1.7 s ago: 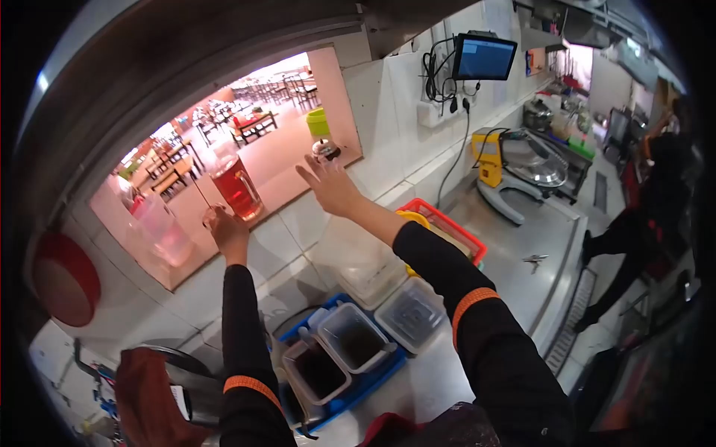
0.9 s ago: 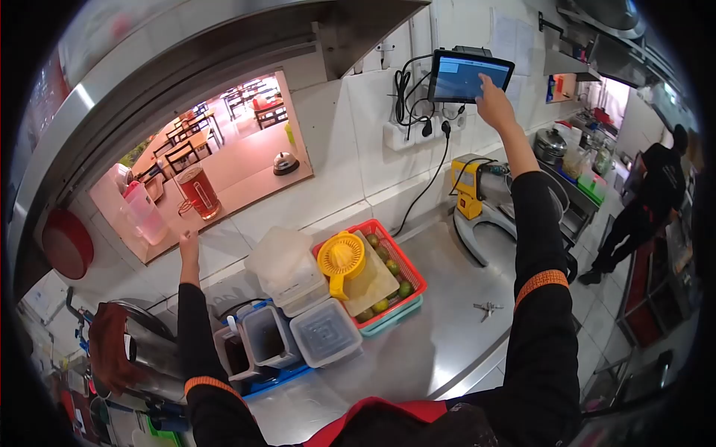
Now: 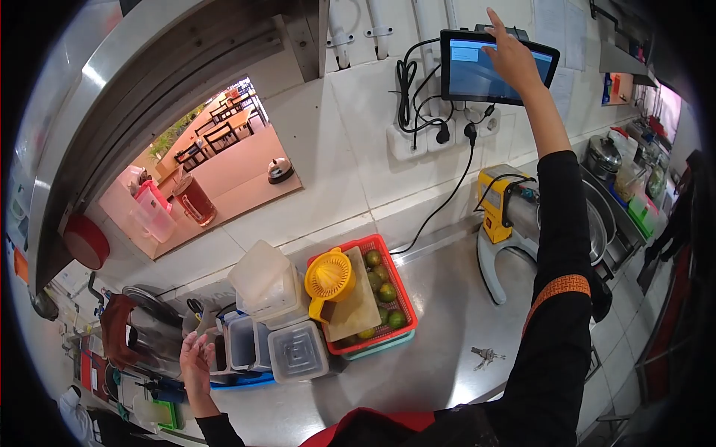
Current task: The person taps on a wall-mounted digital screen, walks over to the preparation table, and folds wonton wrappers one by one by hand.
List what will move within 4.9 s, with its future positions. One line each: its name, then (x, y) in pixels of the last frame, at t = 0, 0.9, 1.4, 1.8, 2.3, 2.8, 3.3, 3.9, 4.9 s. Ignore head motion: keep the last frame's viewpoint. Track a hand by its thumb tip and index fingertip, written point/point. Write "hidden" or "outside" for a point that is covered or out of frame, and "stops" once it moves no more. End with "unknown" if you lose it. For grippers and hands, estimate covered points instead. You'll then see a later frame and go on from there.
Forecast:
left hand: (195, 343)/(193, 333) (192, 357)/(189, 348) (186, 388)/(184, 379) (165, 439)/(162, 433) outside outside unknown
right hand: (485, 46)/(489, 9) (497, 48)/(502, 14) outside/(288, 445) outside outside outside unknown

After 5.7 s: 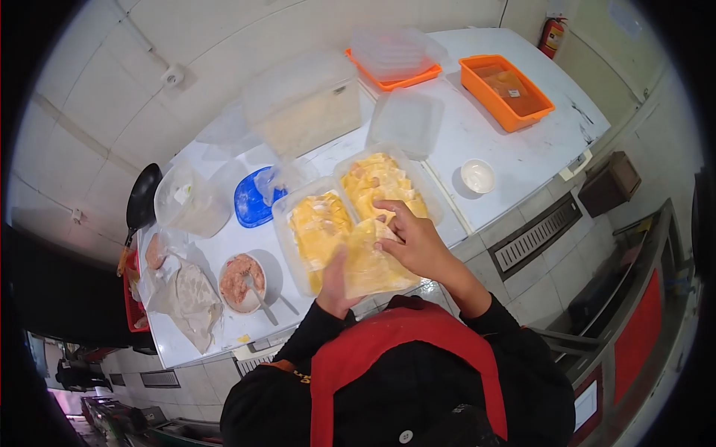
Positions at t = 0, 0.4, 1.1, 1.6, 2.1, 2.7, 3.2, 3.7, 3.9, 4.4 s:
yellow wonton wrapper: (375, 259) (381, 241) (365, 233) (370, 243) (385, 236) (379, 240) (398, 249) (402, 219) stops
left hand: (341, 243)/(367, 231) (366, 228)/(369, 217) (353, 227)/(349, 213) (354, 236)/(354, 222) (340, 218)/(351, 210) (364, 243)/(365, 237) (386, 251)/(387, 245) (336, 248)/(324, 222) (305, 248)/(306, 230) (319, 234)/(319, 225)
right hand: (379, 248)/(377, 206) (474, 198)/(481, 177) (424, 203)/(415, 178) (365, 235)/(351, 205) (373, 221)/(378, 188) (373, 235)/(354, 203) (392, 243)/(383, 219) (383, 201)/(374, 184) (380, 198)/(373, 179) (423, 189)/(425, 165)

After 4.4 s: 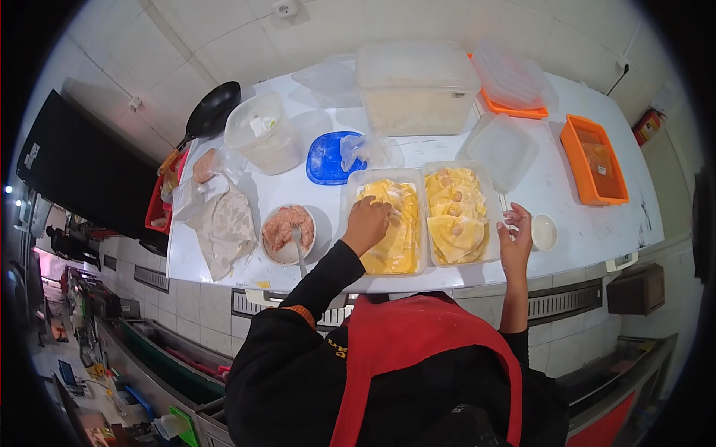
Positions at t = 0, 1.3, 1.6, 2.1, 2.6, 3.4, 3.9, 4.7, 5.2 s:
yellow wonton wrapper: hidden (465, 258) (459, 257) (454, 237) (434, 224) (439, 237) (439, 240) (420, 252) (439, 268)
left hand: (385, 221)/(389, 212) (451, 255)/(456, 237) (445, 225)/(461, 208) (441, 211)/(454, 209) (447, 222)/(447, 207) (445, 240)/(447, 226) (435, 218)/(450, 216) (432, 254)/(428, 250) (448, 262)/(452, 259)
right hand: (500, 226)/(511, 205) (474, 257)/(479, 213) (492, 260)/(501, 214) (545, 255)/(551, 233) (539, 265)/(542, 244) (478, 245)/(462, 219) (465, 239)/(479, 214) (440, 249)/(440, 224) (457, 258)/(461, 235)

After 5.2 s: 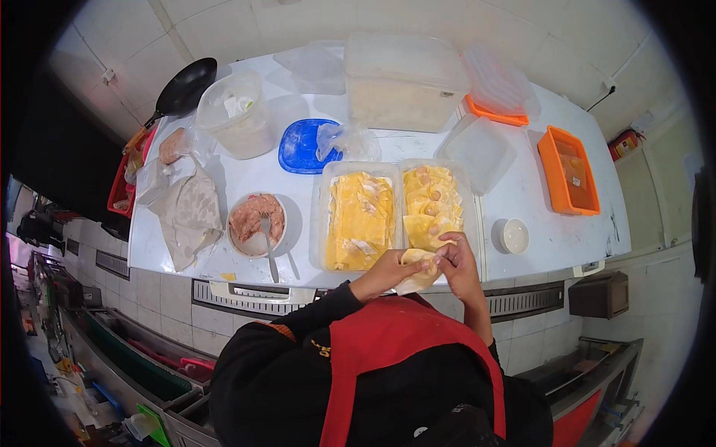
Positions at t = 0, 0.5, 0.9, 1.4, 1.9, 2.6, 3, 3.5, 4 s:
yellow wonton wrapper: (417, 268) (426, 246) (429, 245) (426, 242) (433, 240) stops
yellow wonton wrapper: hidden hidden hidden hidden hidden (409, 263) (436, 244) (412, 225) (428, 241)
left hand: (427, 263)/(429, 259) (423, 280)/(426, 264) (427, 278)/(419, 263) (433, 271)/(433, 255) (365, 221)/(371, 211) (426, 252)/(435, 220) (418, 222)/(436, 227) (426, 224)/(425, 212) (442, 243)/(437, 233)
right hand: (435, 258)/(440, 235) (435, 230)/(438, 210) (434, 227)/(435, 207) (433, 229)/(432, 209) (457, 224)/(468, 202) (433, 251)/(443, 207) (458, 245)/(473, 217) (512, 264)/(519, 243) (470, 251)/(450, 228)

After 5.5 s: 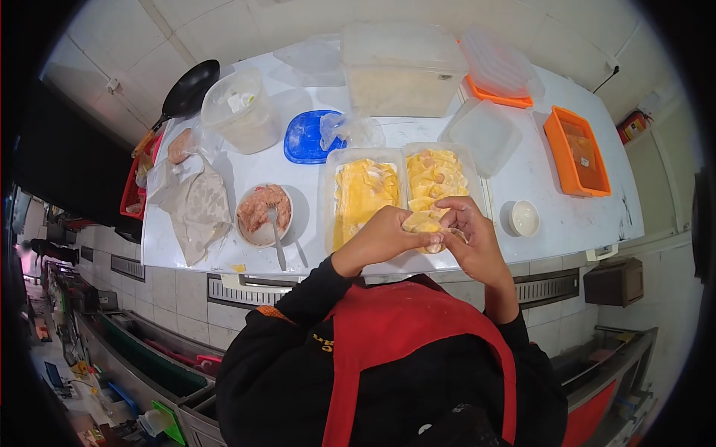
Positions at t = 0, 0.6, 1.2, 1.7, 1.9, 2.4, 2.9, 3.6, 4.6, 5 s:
yellow wonton wrapper: (423, 227) (453, 178) (443, 157) (442, 163) stops
yellow wonton wrapper: hidden hidden hidden hidden hidden hidden (412, 239) (397, 195) (408, 213) (422, 220)
left hand: (434, 239)/(424, 240) (416, 223)/(417, 209) (350, 215)/(355, 208) (342, 202)/(346, 196) (355, 210)/(359, 195) (370, 196)/(375, 190) (411, 212)/(431, 188) (398, 170)/(405, 165) (426, 212)/(423, 208) (413, 193)/(424, 189)
right hand: (441, 235)/(437, 205) (467, 187)/(457, 168) (458, 138)/(446, 128) (442, 159)/(437, 140) (446, 156)/(445, 135) (477, 196)/(478, 173) (435, 232)/(439, 189) (522, 248)/(534, 226) (459, 223)/(440, 192) (445, 213)/(463, 188)

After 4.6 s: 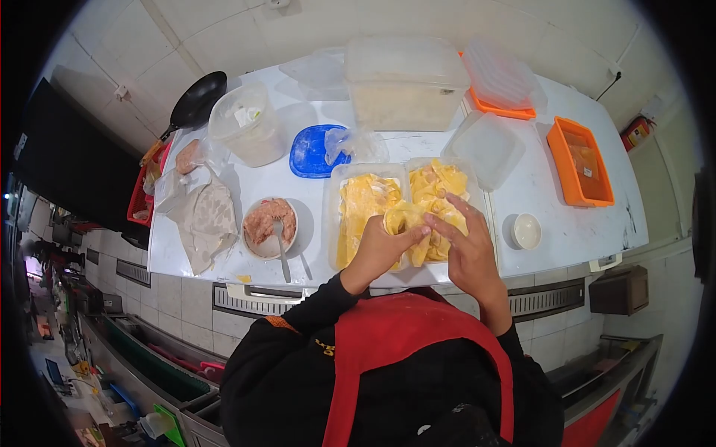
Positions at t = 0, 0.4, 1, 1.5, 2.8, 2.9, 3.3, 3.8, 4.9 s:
yellow wonton wrapper: (408, 229) (423, 235) (414, 228) (411, 232) (447, 181) (443, 180) (452, 184) stops
yellow wonton wrapper: hidden hidden hidden hidden hidden hidden hidden (376, 199) (406, 230)
left hand: (425, 228)/(423, 224) (413, 210)/(424, 206) (420, 245)/(415, 235) (417, 244)/(419, 237) (379, 235)/(387, 225) (367, 229)/(375, 220) (372, 213)/(382, 201) (375, 208)/(379, 201) (399, 203)/(412, 203)
right hand: (457, 239)/(438, 210) (444, 229)/(462, 205) (431, 244)/(426, 195) (425, 240)/(425, 203) (454, 179)/(443, 155) (453, 177)/(442, 155) (451, 174)/(447, 154) (472, 225)/(473, 197) (531, 258)/(531, 237)

